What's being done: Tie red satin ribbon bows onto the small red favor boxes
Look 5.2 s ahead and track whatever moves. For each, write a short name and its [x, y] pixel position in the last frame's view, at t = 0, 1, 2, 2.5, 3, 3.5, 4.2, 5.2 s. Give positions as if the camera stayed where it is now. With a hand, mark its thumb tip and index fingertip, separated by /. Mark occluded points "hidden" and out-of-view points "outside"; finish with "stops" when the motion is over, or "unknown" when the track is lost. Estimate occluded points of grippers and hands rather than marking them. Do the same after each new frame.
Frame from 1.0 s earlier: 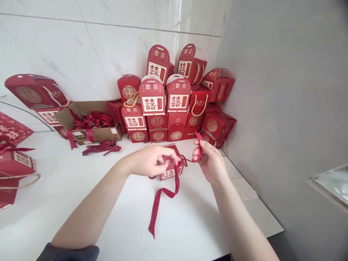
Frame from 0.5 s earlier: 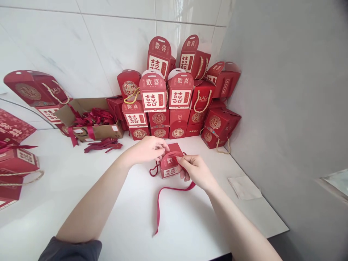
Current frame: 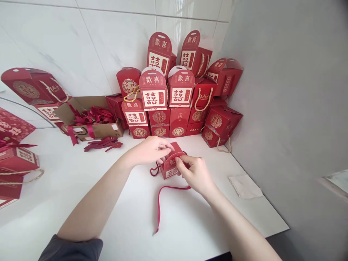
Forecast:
small red favor box with red cord handles: [171, 162] [167, 162] [168, 161] [168, 161] [168, 161] [161, 166] [167, 168] [160, 172]
red satin ribbon: [181, 188] [187, 187] [188, 187] [189, 184] [178, 158] [172, 156] [168, 156] [168, 144]
left hand: [172, 152]/[175, 153] [165, 144]/[166, 137] [160, 132]/[162, 127] [166, 136]/[163, 140] [136, 129]/[137, 129] [160, 157]/[152, 156] [146, 159]/[142, 160] [162, 129]/[157, 121]
right hand: [177, 159]/[181, 173] [173, 143]/[169, 152] [179, 141]/[173, 144] [186, 144]/[182, 149] [186, 152]/[186, 164] [179, 166]/[183, 165] [187, 154]/[191, 161] [176, 122]/[177, 124]

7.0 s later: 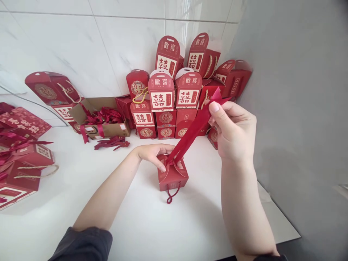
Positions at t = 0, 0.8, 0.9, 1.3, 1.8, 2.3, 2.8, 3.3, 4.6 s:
small red favor box with red cord handles: [173, 173] [180, 172] [180, 172] [180, 170] [180, 170] [179, 170] [182, 166] [181, 171] [180, 171]
red satin ribbon: [190, 133] [197, 129] [196, 128] [182, 155] [184, 153] [192, 157] [181, 160] stops
left hand: [166, 173]/[184, 159] [182, 165]/[186, 163] [182, 165]/[186, 163] [182, 165]/[185, 164] [182, 166]/[186, 164] [182, 159]/[185, 163] [184, 167]/[182, 168] [184, 167]/[182, 170] [177, 161]/[178, 164]
right hand: [212, 103]/[210, 117] [213, 104]/[210, 114] [213, 104]/[207, 107] [189, 155]/[185, 158] [185, 154]/[186, 154] [194, 161]/[196, 163] [163, 185]/[160, 183] [184, 156]/[187, 162] [188, 155]/[182, 156]

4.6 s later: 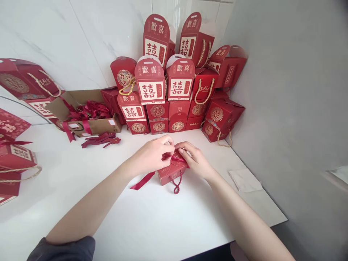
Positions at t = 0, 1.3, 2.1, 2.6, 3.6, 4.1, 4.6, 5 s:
right hand: [180, 150]/[175, 151] [176, 154]/[172, 154] [177, 157]/[174, 161] [176, 159]/[173, 160] [178, 158]/[174, 154] [181, 156]/[176, 148] [179, 156]/[173, 149] [189, 146]/[185, 147]

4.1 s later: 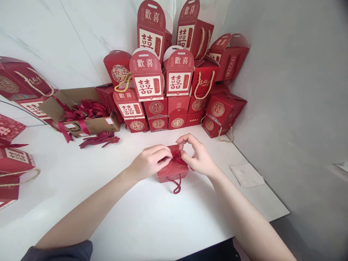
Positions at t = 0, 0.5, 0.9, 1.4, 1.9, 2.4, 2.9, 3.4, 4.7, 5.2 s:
red satin ribbon: [176, 156] [177, 155] [176, 155] [180, 154] [173, 155] [169, 157] stops
left hand: [169, 157]/[172, 160] [169, 157]/[173, 160] [170, 157]/[174, 160] [170, 159]/[174, 161] [169, 156]/[169, 151] [157, 155]/[157, 152] [160, 162]/[151, 166] [163, 157]/[155, 163] [159, 163]/[153, 167] [155, 163]/[149, 166]
right hand: [182, 154]/[176, 145] [180, 154]/[174, 147] [189, 143]/[186, 144] [201, 152]/[198, 140] [183, 153]/[180, 143] [185, 154]/[183, 147] [183, 155]/[191, 165] [181, 154]/[189, 163] [172, 159]/[186, 159] [180, 153]/[188, 161]

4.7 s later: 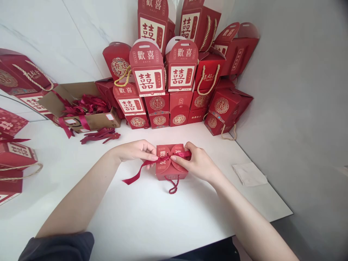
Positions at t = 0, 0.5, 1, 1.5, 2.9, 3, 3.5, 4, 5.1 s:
small red favor box with red cord handles: [171, 162] [169, 163] [168, 164] [165, 165] [167, 164] [167, 164] [167, 165] [167, 165] [167, 161]
left hand: [158, 160]/[153, 164] [155, 161]/[148, 163] [147, 167]/[146, 168] [156, 155]/[156, 161] [171, 156]/[171, 157] [172, 157]/[169, 156] [171, 150]/[165, 152] [170, 160]/[167, 153] [160, 149]/[155, 155]
right hand: [172, 157]/[187, 156] [181, 150]/[189, 159] [183, 158]/[193, 162] [181, 160]/[190, 163] [174, 150]/[172, 150] [173, 149]/[173, 152] [172, 154]/[172, 152] [173, 158]/[171, 159] [173, 153]/[167, 151]

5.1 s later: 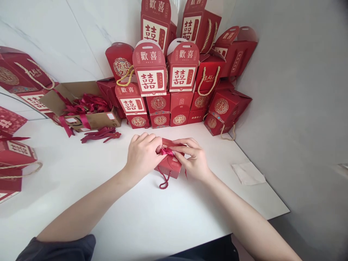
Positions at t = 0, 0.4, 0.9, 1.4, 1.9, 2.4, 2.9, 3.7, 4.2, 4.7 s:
left hand: [161, 148]/[156, 153] [167, 152]/[162, 155] [150, 130]/[142, 144] [142, 137]/[136, 148] [168, 145]/[157, 158] [163, 149]/[153, 155] [153, 151]/[153, 149] [147, 151]/[158, 158] [150, 149]/[155, 153] [159, 150]/[163, 150]
right hand: [175, 152]/[169, 150] [175, 151]/[171, 151] [175, 151]/[171, 151] [175, 151]/[171, 152] [176, 152]/[171, 152] [185, 144]/[184, 147] [184, 145]/[180, 142] [171, 167]/[168, 164] [175, 155]/[172, 151] [178, 153]/[180, 136]

